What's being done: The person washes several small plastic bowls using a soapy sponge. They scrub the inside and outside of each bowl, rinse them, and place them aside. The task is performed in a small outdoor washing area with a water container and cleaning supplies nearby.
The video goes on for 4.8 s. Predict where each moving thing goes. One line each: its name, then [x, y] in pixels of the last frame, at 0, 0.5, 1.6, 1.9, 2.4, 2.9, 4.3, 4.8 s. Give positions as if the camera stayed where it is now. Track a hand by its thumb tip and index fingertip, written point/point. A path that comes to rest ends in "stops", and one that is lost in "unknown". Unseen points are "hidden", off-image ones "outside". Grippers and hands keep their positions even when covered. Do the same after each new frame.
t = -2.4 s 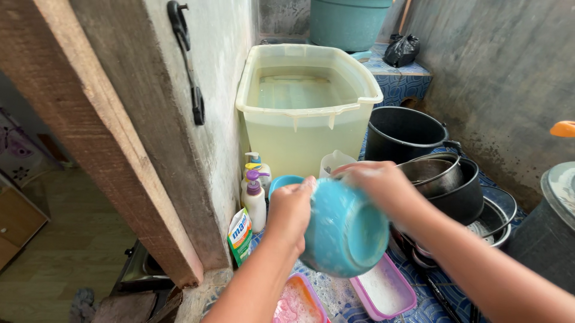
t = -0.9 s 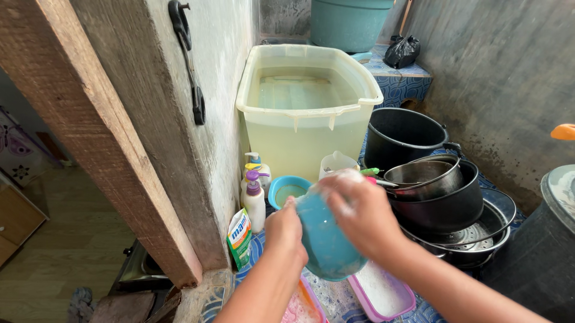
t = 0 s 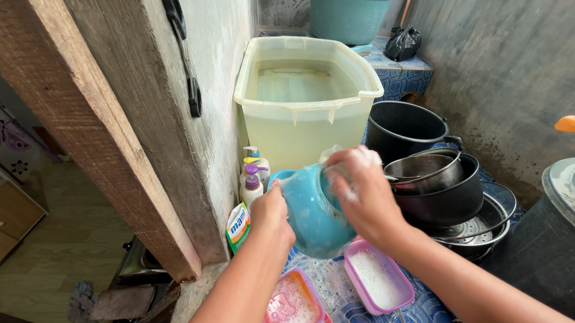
blue bowl with cream interior: [317, 212] [324, 228] [313, 214] [328, 215] [317, 188] [313, 243] [319, 212] [322, 214]
left hand: [276, 181]/[293, 187] [284, 187]/[295, 196] [271, 182]/[288, 185] [284, 177]/[294, 188] [284, 170]/[296, 168] [285, 170]/[300, 176] [278, 172]/[289, 178] [283, 168]/[297, 180]
right hand: [333, 176]/[333, 165] [323, 191]/[318, 183] [327, 190]/[312, 171] [344, 175]/[331, 163] [361, 161]/[351, 148] [311, 209]/[297, 186] [335, 183]/[324, 166] [338, 177]/[326, 165]

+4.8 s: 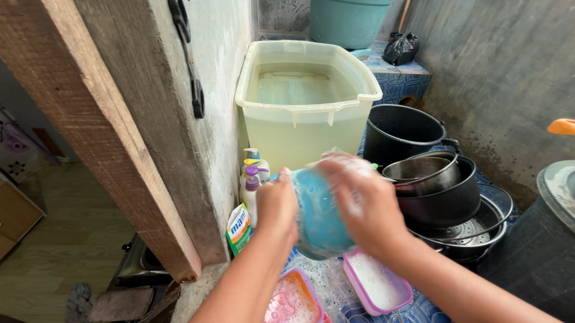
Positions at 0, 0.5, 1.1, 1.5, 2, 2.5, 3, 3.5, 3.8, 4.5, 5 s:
blue bowl with cream interior: [322, 214] [326, 221] [328, 219] [325, 221] [324, 219] [314, 205] [325, 216] [323, 213] [327, 214] [323, 220] [340, 248]
soapy green sponge: [316, 166] [318, 170] [319, 174] [321, 176] [321, 176] [361, 218] [348, 202] [337, 178] [332, 171] [334, 179] [336, 186]
left hand: [284, 169]/[297, 181] [293, 171]/[303, 195] [295, 169]/[306, 195] [289, 172]/[301, 186] [284, 171]/[296, 184] [273, 171]/[291, 189] [291, 179]/[305, 195] [276, 178]/[293, 188] [293, 167]/[307, 186] [279, 179]/[293, 187] [331, 175]/[325, 201]
right hand: [337, 178]/[325, 165] [342, 178]/[331, 172] [347, 178]/[336, 172] [341, 178]/[337, 172] [342, 186]/[339, 178] [346, 191]/[342, 195] [345, 171]/[344, 171] [346, 170]/[336, 163] [348, 170]/[339, 166] [322, 185]/[326, 172] [329, 167]/[320, 174]

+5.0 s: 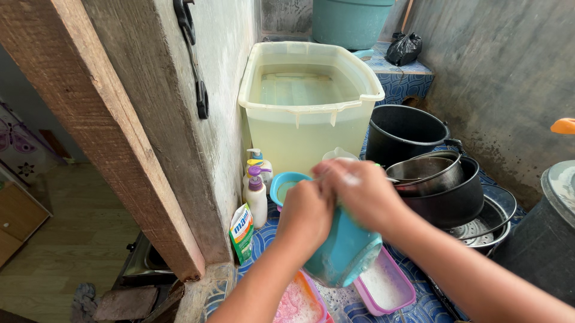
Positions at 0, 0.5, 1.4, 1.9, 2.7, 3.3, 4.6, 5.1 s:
blue bowl with cream interior: [342, 245] [341, 233] [358, 195] [353, 189] [360, 210] [361, 216] stops
soapy green sponge: [338, 184] [339, 191] [391, 161] [388, 153] hidden hidden hidden hidden
left hand: [334, 174]/[327, 200] [331, 169]/[320, 200] [330, 158]/[332, 170] [318, 160]/[324, 161] [355, 175]/[352, 182] [355, 184]/[355, 189] [349, 183]/[355, 181] [355, 182]/[361, 181]
right hand: [331, 166]/[322, 173] [341, 164]/[337, 172] [381, 139]/[370, 148] [384, 132]/[371, 138] [357, 152]/[357, 155] [351, 158]/[350, 159] [356, 154]/[352, 160] [358, 153]/[355, 153]

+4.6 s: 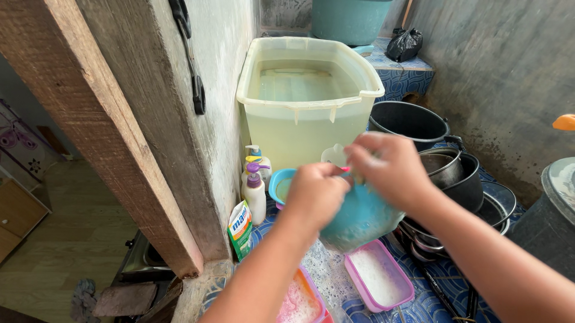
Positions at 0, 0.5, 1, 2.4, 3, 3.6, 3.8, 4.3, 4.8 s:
blue bowl with cream interior: [358, 215] [360, 214] [368, 191] [323, 184] [324, 213] [294, 192] [285, 215] [274, 240] [276, 254]
soapy green sponge: hidden hidden [402, 152] [353, 159] [330, 179] [388, 215] [385, 233] [383, 263] [367, 262]
left hand: [348, 181]/[354, 179] [354, 180]/[360, 179] [338, 165]/[345, 174] [287, 174]/[302, 166] [279, 177]/[294, 185] [308, 179]/[302, 175] [306, 214]/[299, 206] [285, 265]/[286, 261] [294, 213]/[293, 211]
right hand: [355, 151]/[352, 157] [358, 150]/[354, 150] [389, 133]/[376, 143] [371, 143]/[351, 136] [332, 168]/[326, 160] [386, 198]/[383, 205] [379, 219]/[378, 224] [374, 256]/[375, 264] [366, 265]/[365, 251]

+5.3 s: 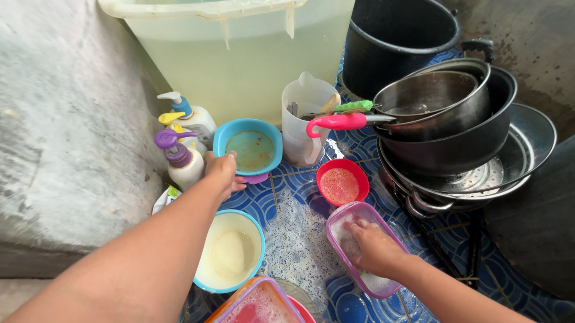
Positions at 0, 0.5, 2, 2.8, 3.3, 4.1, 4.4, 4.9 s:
soapy green sponge: [352, 241] [349, 244] [365, 248] [364, 242] [372, 270] stops
small shallow blue bowl: [248, 148] [253, 155] [261, 173] [259, 155] [272, 159] [263, 202] [293, 220] [239, 185]
left hand: [233, 154]/[221, 156] [243, 171]/[244, 178] [242, 178]/[239, 168] [235, 155]/[233, 142] [249, 157]/[240, 147] [243, 183]/[243, 154] [264, 199]/[269, 168] [241, 175]/[233, 176]
right hand: [356, 263]/[346, 222] [357, 262]/[346, 228] [364, 266]/[356, 248] [362, 260]/[351, 243] [318, 207]/[308, 183] [313, 218]/[287, 202] [282, 216]/[259, 192] [322, 218]/[312, 209]

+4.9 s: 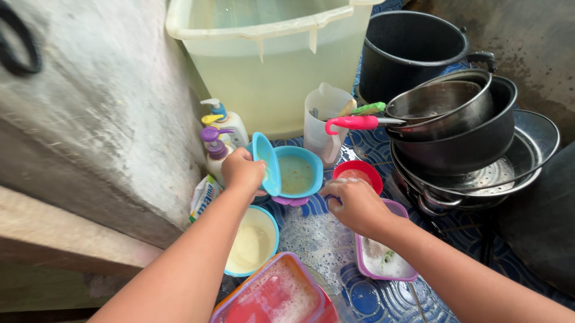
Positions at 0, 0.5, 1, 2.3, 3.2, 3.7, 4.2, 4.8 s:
soapy green sponge: [380, 249] [380, 249] [380, 249] [380, 249] [371, 235] [368, 234] stops
small shallow blue bowl: [266, 164] [276, 163] [311, 170] [286, 180] [264, 155] [289, 139] [279, 157] [277, 150]
left hand: [263, 166]/[257, 166] [262, 176]/[258, 168] [291, 188]/[293, 164] [267, 199]/[267, 180] [259, 163]/[241, 141] [270, 156]/[278, 120] [262, 167]/[253, 138] [259, 165]/[252, 132]
right hand: [332, 201]/[325, 194] [337, 204]/[328, 200] [313, 182]/[324, 181] [294, 202]/[292, 204] [371, 250]/[357, 218] [363, 248]/[359, 217] [359, 247]/[352, 218] [364, 249]/[351, 230]

